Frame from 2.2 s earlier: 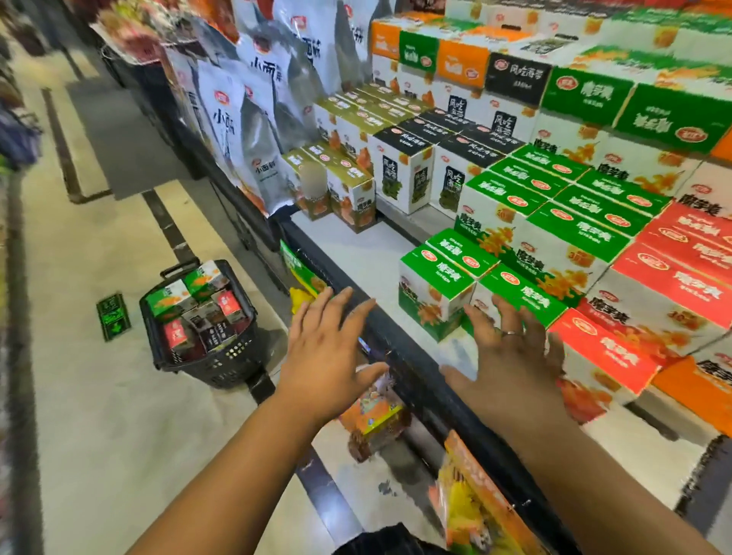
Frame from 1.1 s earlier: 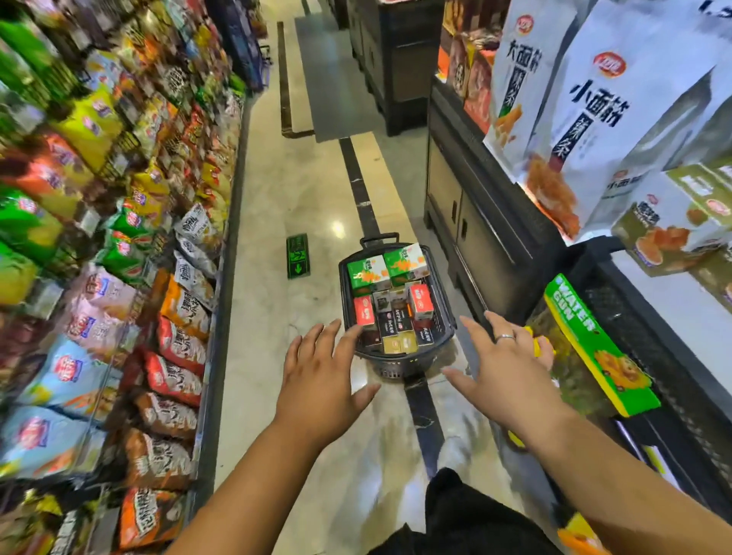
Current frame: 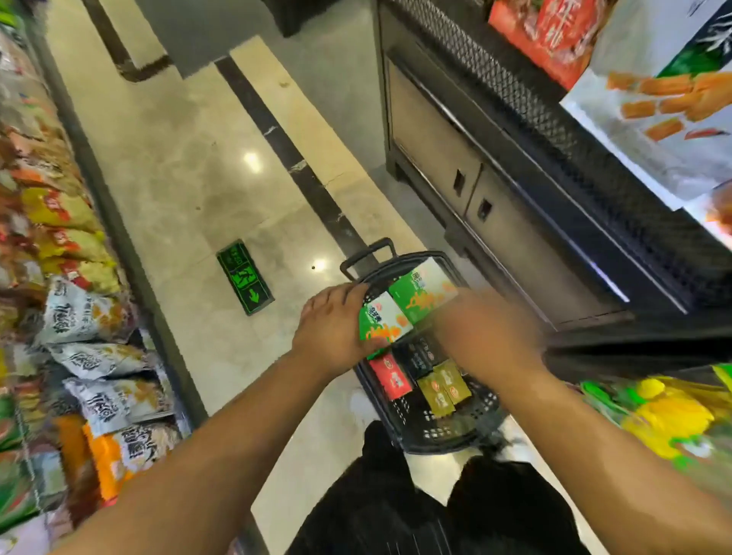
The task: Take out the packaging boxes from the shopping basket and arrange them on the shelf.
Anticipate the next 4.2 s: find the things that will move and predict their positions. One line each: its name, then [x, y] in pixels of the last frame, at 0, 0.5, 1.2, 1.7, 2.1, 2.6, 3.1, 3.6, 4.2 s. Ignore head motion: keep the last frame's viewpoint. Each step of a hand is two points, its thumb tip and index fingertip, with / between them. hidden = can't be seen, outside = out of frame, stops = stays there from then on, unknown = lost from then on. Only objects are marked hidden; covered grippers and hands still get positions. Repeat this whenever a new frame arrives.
green and white snack box: [383, 323] [382, 324] [381, 334] [380, 339] [385, 350] [405, 353] [502, 433] outside hidden
red and white snack box: [456, 331] [456, 331] [452, 332] [453, 335] [457, 371] [486, 421] outside outside hidden
left hand: [387, 332]/[366, 277] [384, 320]/[362, 289] [384, 336]/[366, 310] [382, 338]/[366, 316] [391, 344]/[371, 324] [413, 358]/[399, 327] [526, 485]/[501, 409] outside unknown
right hand: [436, 326]/[463, 282] [435, 346]/[461, 319] [449, 354]/[466, 329] [451, 353]/[470, 335] [471, 370]/[493, 360] [554, 413]/[555, 403] outside unknown

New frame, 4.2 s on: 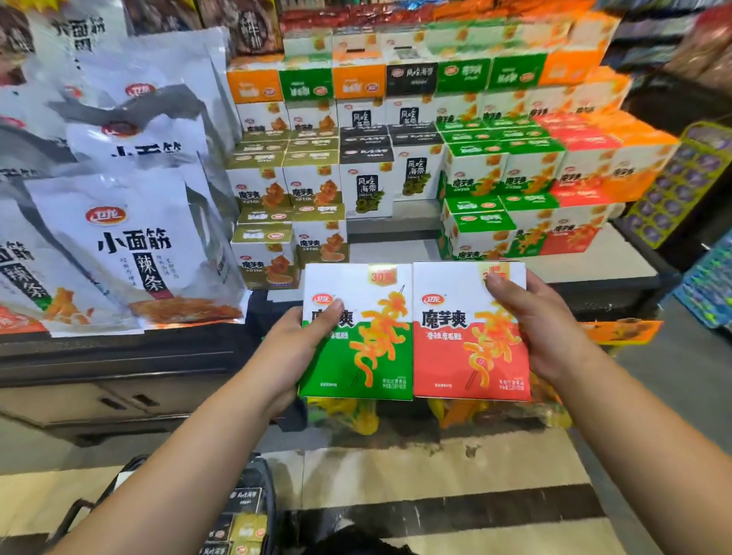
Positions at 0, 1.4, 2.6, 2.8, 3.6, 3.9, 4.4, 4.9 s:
green and white snack box: [357, 332] [523, 271] [485, 260] [485, 260] [493, 253] stops
red and white snack box: [470, 331] [641, 258] [597, 256] [586, 267] [594, 266] [620, 248] [657, 225] [640, 207]
left hand: [345, 300]/[345, 306] [508, 251]/[489, 249] [472, 267]/[455, 240] [476, 273]/[462, 238] [494, 255]/[457, 225] [536, 217]/[510, 194] [621, 218]/[585, 208] [601, 229]/[589, 201]
right hand: [492, 275]/[486, 264] [646, 224]/[626, 221] [616, 224]/[593, 226] [601, 235]/[589, 229] [610, 230]/[597, 229] [629, 223]/[612, 220] [652, 201]/[630, 203] [624, 212]/[628, 188]

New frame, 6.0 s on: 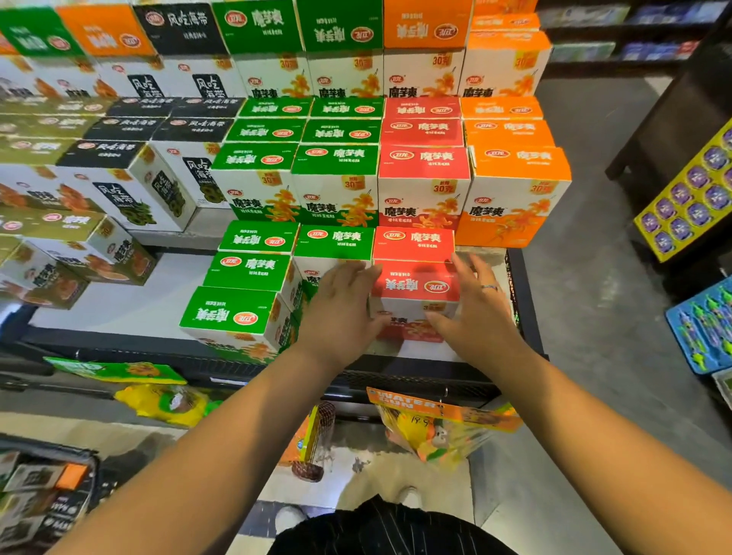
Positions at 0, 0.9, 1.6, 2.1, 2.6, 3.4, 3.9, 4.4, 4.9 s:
red and white snack box: [415, 298] [176, 493] hidden hidden hidden hidden hidden hidden hidden
left hand: [389, 307]/[372, 254] outside outside outside outside outside outside outside outside
right hand: [421, 308]/[444, 249] outside outside outside outside outside outside outside/[26, 484] [6, 503]/[24, 487]

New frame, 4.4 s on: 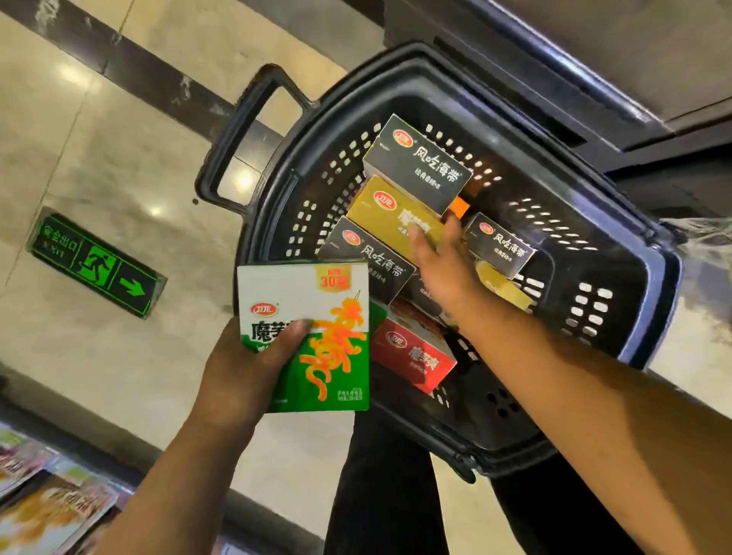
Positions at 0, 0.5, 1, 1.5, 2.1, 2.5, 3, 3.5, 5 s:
green and white snack box: [304, 336] [311, 338] [309, 320] [300, 350] hidden hidden hidden hidden hidden
gold and white snack box: [395, 217] [417, 230] [425, 242] hidden hidden hidden hidden hidden hidden
left hand: [302, 318]/[295, 316] [306, 320]/[300, 313] [304, 296]/[302, 302] [282, 306]/[277, 320] unknown
right hand: [411, 222]/[442, 210] [439, 241]/[451, 218] [433, 277]/[459, 220] unknown

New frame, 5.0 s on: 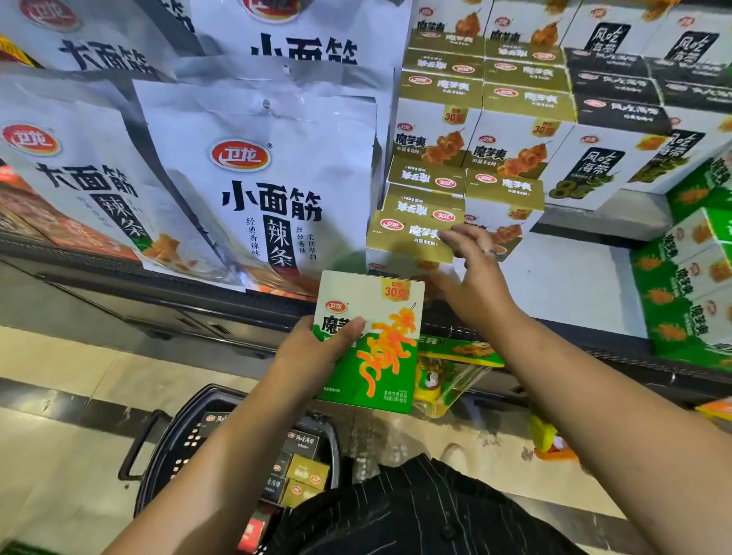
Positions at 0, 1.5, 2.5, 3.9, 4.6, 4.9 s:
green and white snack box: [366, 341] outside outside outside outside outside
left hand: [363, 320]/[346, 322] outside outside outside outside outside/[712, 363]
right hand: [434, 265]/[441, 231] outside outside outside outside outside

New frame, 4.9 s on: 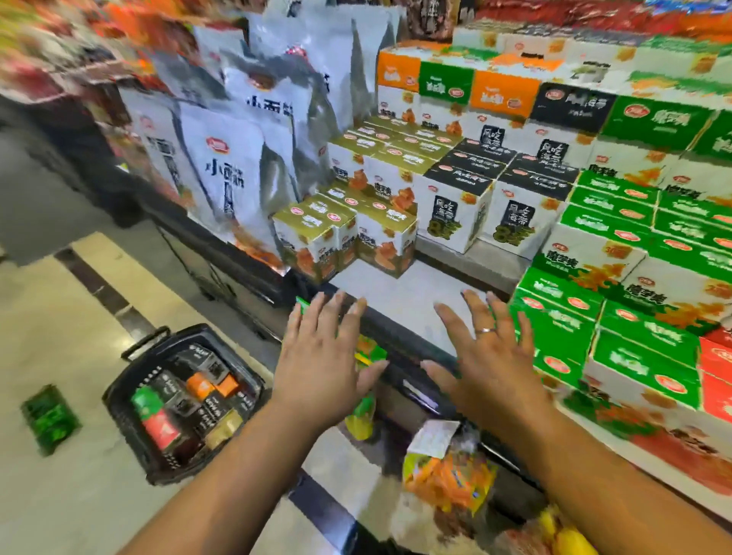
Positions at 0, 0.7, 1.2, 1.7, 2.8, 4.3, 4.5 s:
black and white kelp snack box: [202, 362] [202, 362] [202, 362] [202, 362] [191, 370] [101, 442] [102, 442]
left hand: [385, 354]/[356, 298] [51, 453]/[10, 414] [48, 375]/[24, 368] [124, 366]/[104, 360] [146, 386]/[142, 377] [85, 421]/[86, 435] [88, 420]/[89, 433]
right hand: [424, 359]/[440, 307] [117, 419]/[140, 364] [121, 347]/[127, 311] [155, 350]/[159, 326] [175, 361]/[185, 349] [145, 437]/[175, 411] [159, 441]/[182, 408]

